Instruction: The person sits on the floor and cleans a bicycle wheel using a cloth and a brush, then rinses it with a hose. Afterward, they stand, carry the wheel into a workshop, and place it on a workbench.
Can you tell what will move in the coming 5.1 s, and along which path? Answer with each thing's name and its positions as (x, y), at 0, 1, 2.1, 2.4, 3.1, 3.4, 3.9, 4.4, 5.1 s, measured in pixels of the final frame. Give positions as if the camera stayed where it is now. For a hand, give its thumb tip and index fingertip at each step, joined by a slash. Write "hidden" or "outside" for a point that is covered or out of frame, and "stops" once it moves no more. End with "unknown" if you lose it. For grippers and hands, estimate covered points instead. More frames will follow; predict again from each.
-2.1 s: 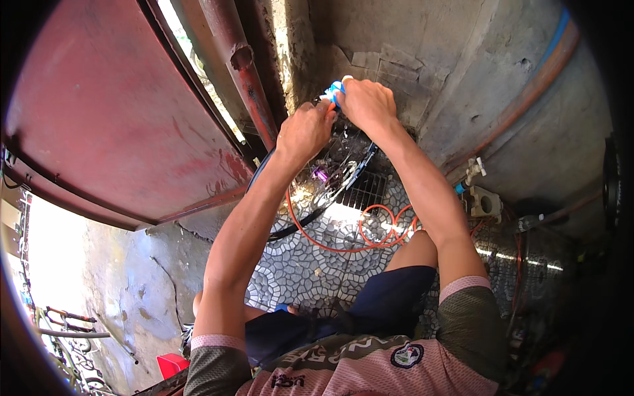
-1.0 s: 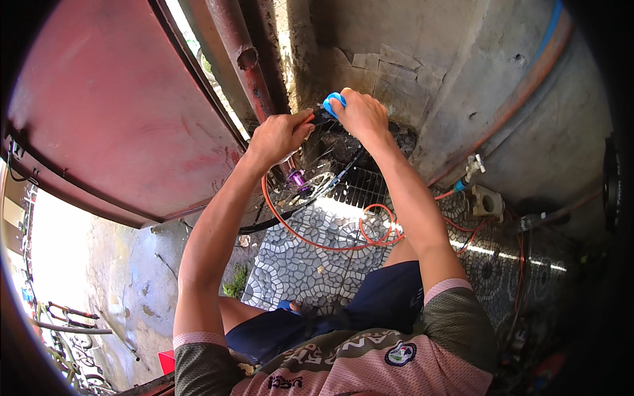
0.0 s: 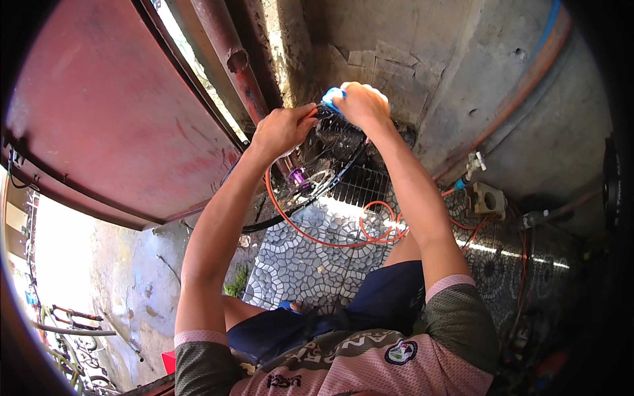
black bicycle wheel with purple hub: (296, 172) (298, 172) (308, 179) (314, 176) (321, 169) (325, 168) (316, 169) (316, 173) (316, 175)
blue scrub brush: (334, 99) (349, 95) (337, 109) (345, 104) (373, 99) (370, 94) (338, 99) (356, 96) (347, 99)
thin orange hose: (314, 240) (315, 242) (313, 247) (319, 242) (323, 235) (328, 236) (324, 239) (323, 242) (322, 245)
left hand: (316, 123)/(314, 108) (321, 123)/(320, 108) (289, 147)/(288, 124) (308, 137)/(306, 116) (317, 130)/(315, 110) (324, 126)/(322, 107) (329, 125)/(325, 106) (329, 129)/(325, 110) (327, 130)/(323, 109)
right hand: (337, 100)/(349, 100) (346, 121)/(339, 104) (339, 110)/(351, 110) (356, 103)/(365, 103) (371, 97)/(379, 98) (365, 93)/(372, 94) (345, 97)/(355, 94) (353, 97)/(363, 94) (353, 100)/(365, 97)

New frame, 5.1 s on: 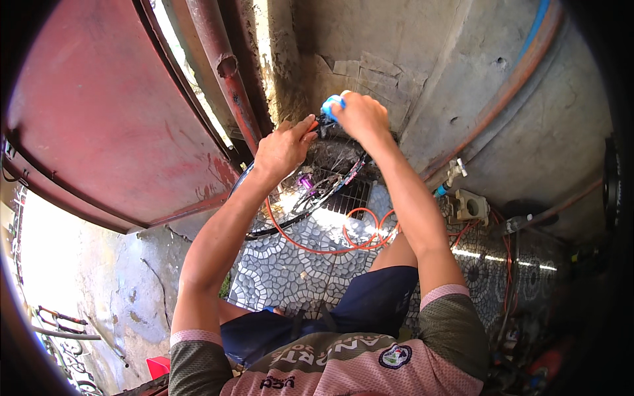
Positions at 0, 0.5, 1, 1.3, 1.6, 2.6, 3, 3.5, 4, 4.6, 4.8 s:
black bicycle wheel with purple hub: (301, 180) (305, 179) (312, 176) (292, 191) (285, 192) (292, 183) (297, 182) (298, 182) (299, 181) (306, 180) (309, 178)
blue scrub brush: (334, 107) (346, 98) (361, 97) (331, 108) (319, 119) (323, 113) (362, 119) (330, 115) (347, 113) (360, 104) (367, 106)
thin orange hose: (306, 248) (309, 252) (305, 261) (300, 258) (294, 257) (301, 245) (303, 244) (305, 246) (307, 247) (301, 257) (297, 258)
left hand: (313, 136)/(310, 116) (321, 139)/(320, 120) (263, 182)/(259, 158) (286, 158)/(285, 134) (283, 153)/(279, 133) (299, 141)/(298, 122) (300, 146)/(297, 126) (312, 141)/(308, 123) (317, 138)/(312, 119) (285, 160)/(284, 137) (261, 185)/(257, 159)
right hand: (339, 108)/(351, 106) (343, 131)/(341, 112) (353, 128)/(353, 109) (328, 108)/(338, 101) (321, 118)/(332, 120) (334, 112)/(343, 111) (362, 117)/(372, 121) (337, 115)/(347, 119) (351, 113)/(358, 109) (348, 130)/(347, 115) (358, 130)/(356, 110)

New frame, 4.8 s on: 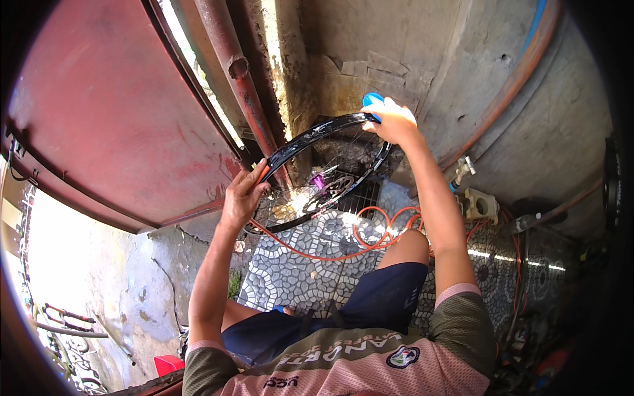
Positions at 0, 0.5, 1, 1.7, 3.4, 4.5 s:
black bicycle wheel with purple hub: (318, 176) (306, 186) (311, 178) (312, 174) (304, 178) (313, 175)
blue scrub brush: (373, 104) (378, 119) (367, 109) (367, 112) (343, 111) (381, 116)
thin orange hose: (307, 255) (307, 252) (313, 244) (314, 237) (307, 238) (314, 241)
left hand: (271, 183)/(266, 158) (296, 157)/(294, 133) (310, 143)/(310, 121) (304, 140)/(305, 119) (285, 147)/(286, 126) (310, 136)/(309, 116)
right hand: (365, 128)/(363, 109) (370, 112)/(380, 108) (365, 106)/(371, 106) (363, 111)/(360, 105) (333, 105)/(340, 107) (376, 108)/(380, 107)

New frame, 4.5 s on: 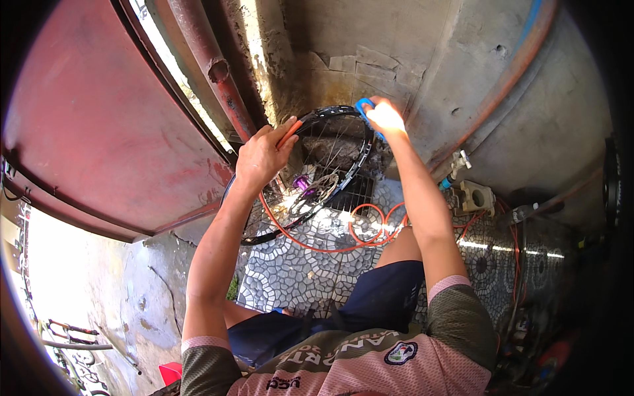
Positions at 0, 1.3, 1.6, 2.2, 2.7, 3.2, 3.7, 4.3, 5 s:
black bicycle wheel with purple hub: (300, 179) (310, 182) (315, 180) (288, 194) (294, 187) (292, 187) stops
blue scrub brush: (368, 112) (364, 98) (370, 96) (317, 117) (356, 112) (322, 109) (354, 114) (322, 109) (370, 132)
thin orange hose: (305, 247) (304, 265) (304, 266) (300, 261) (305, 254) (304, 251) stops
left hand: (294, 139)/(292, 118) (279, 166)/(278, 142) (255, 190)/(248, 167) (281, 150)/(277, 132) (291, 140)/(289, 125) (293, 144)/(290, 126) (291, 144)/(290, 127) (294, 143)/(288, 127) (278, 152)/(275, 133)
right hand: (361, 104)/(366, 103) (353, 129)/(348, 115) (362, 124)/(356, 104) (319, 118)/(327, 116) (350, 108)/(354, 107) (332, 107)/(339, 104) (349, 110)/(354, 108) (330, 109)/(335, 106) (365, 120)/(372, 125)

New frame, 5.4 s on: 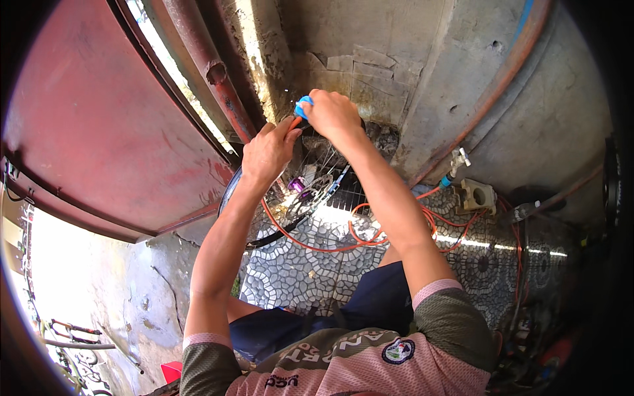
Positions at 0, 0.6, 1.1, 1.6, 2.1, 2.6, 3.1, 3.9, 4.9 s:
blue scrub brush: (305, 107) (347, 102) (353, 95) (307, 114) (310, 106) (312, 104) (354, 113) (314, 109) (360, 115)
thin orange hose: (305, 247) (304, 252) (301, 261) (301, 260) (300, 251) (300, 246) stops
left hand: (298, 131)/(293, 118) (305, 139)/(297, 122) (261, 183)/(255, 158) (279, 153)/(273, 129) (284, 143)/(279, 124) (285, 138)/(281, 119) (275, 151)/(271, 128) (291, 147)/(285, 126) (277, 157)/(273, 133)
right hand: (312, 106)/(320, 104) (349, 112)/(345, 97) (346, 122)/(342, 104) (305, 109)/(313, 105) (310, 104)/(321, 102) (317, 99)/(326, 96) (349, 107)/(357, 110) (319, 106)/(330, 103) (353, 107)/(361, 110)

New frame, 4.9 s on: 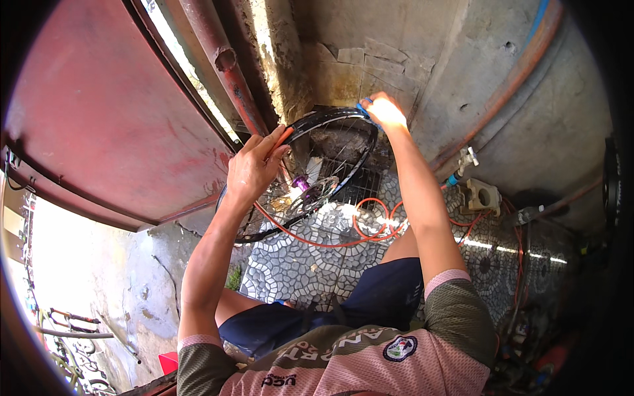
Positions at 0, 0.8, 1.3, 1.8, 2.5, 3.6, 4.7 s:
blue scrub brush: (367, 109) (374, 95) (354, 103) (348, 100) (336, 97) (382, 106) (350, 80)
thin orange hose: (307, 242) (307, 243) (303, 245) (310, 246) (311, 246) (312, 247) (307, 254)
left hand: (282, 149)/(278, 125) (282, 144)/(277, 121) (278, 144)/(273, 121) (305, 138)/(300, 116) (307, 130)/(299, 109) (309, 138)/(302, 116) (267, 172)/(260, 148)
right hand: (359, 100)/(368, 104) (381, 81)/(375, 68) (357, 101)/(347, 86) (349, 92)/(334, 84) (344, 96)/(348, 91) (376, 101)/(381, 97) (350, 81)/(353, 72)

